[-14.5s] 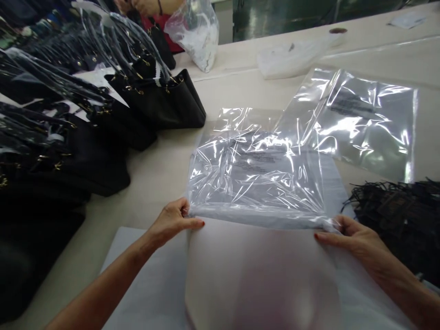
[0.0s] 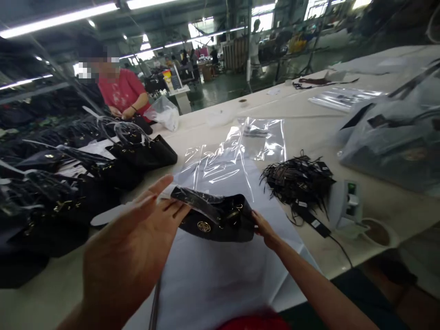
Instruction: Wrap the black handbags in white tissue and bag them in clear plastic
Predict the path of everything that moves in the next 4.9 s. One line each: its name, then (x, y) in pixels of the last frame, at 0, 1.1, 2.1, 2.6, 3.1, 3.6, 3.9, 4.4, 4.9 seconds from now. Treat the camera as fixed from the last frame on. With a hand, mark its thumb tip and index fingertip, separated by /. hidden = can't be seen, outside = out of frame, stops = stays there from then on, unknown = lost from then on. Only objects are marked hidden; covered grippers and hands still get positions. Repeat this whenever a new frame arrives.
white tissue sheet: (220, 270) (220, 270) (220, 270) (220, 270) (220, 270) (236, 246) (236, 249) (233, 239) (191, 241)
clear plastic bag: (260, 147) (252, 141) (263, 139) (264, 143) stops
right hand: (250, 212)/(248, 210) (238, 167)/(239, 170) (272, 152)/(275, 149) (370, 231)/(371, 226) (317, 249)/(320, 254) (276, 293)/(272, 291) (275, 297)/(273, 297) (262, 263)/(260, 264) (185, 197)/(192, 192)

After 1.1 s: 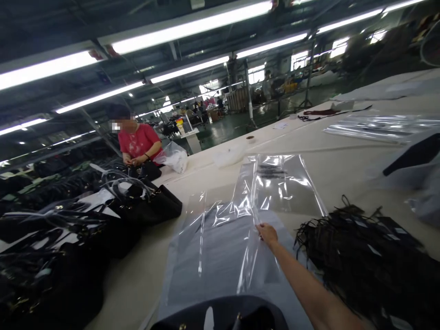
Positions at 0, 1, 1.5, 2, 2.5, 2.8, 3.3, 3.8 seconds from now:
black handbag with gold emblem: (220, 316) (220, 316) (220, 316) (220, 316) (220, 316) (220, 316) (220, 316) outside
white tissue sheet: (217, 266) (217, 266) (217, 266) (217, 266) outside outside outside outside
clear plastic bag: (275, 197) (287, 188) (288, 192) stops
right hand: (257, 225)/(258, 228) (303, 206)/(305, 201) outside outside outside outside outside outside

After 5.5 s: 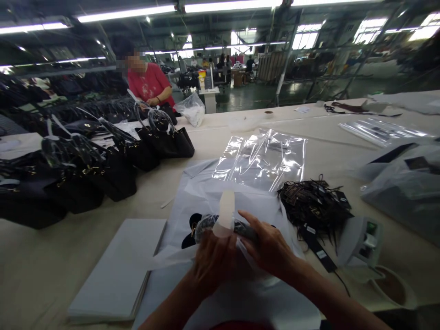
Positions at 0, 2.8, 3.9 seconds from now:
black handbag with gold emblem: (227, 240) (231, 247) (228, 230)
white tissue sheet: (227, 247) (230, 253) (232, 235)
left hand: (227, 257)/(234, 252) (234, 250)/(240, 246) (231, 250)/(241, 243)
right hand: (247, 240)/(239, 214) (236, 260)/(225, 244) (223, 217)/(231, 214)

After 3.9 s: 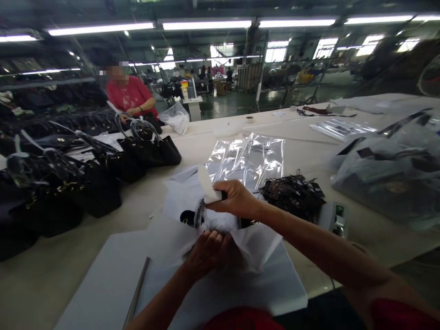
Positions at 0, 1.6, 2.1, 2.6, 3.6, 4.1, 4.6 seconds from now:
black handbag with gold emblem: (219, 229) (220, 201) (212, 204) (204, 205) (213, 212) (215, 209) (215, 209)
white tissue sheet: (223, 234) (229, 196) (209, 208) (195, 212) (208, 215) (220, 206) (220, 206)
black hang tag with string: (305, 243) (305, 243) (305, 243) (305, 243) (305, 243) (297, 232) (309, 249)
left hand: (221, 246)/(230, 238) (219, 223)/(221, 218) (218, 226)/(224, 215) (211, 231)/(220, 222) (211, 193)/(198, 168) (215, 196)/(201, 175) (217, 247)/(224, 233)
right hand: (207, 211)/(215, 208) (346, 258)/(338, 262) (252, 251)/(252, 256) unknown

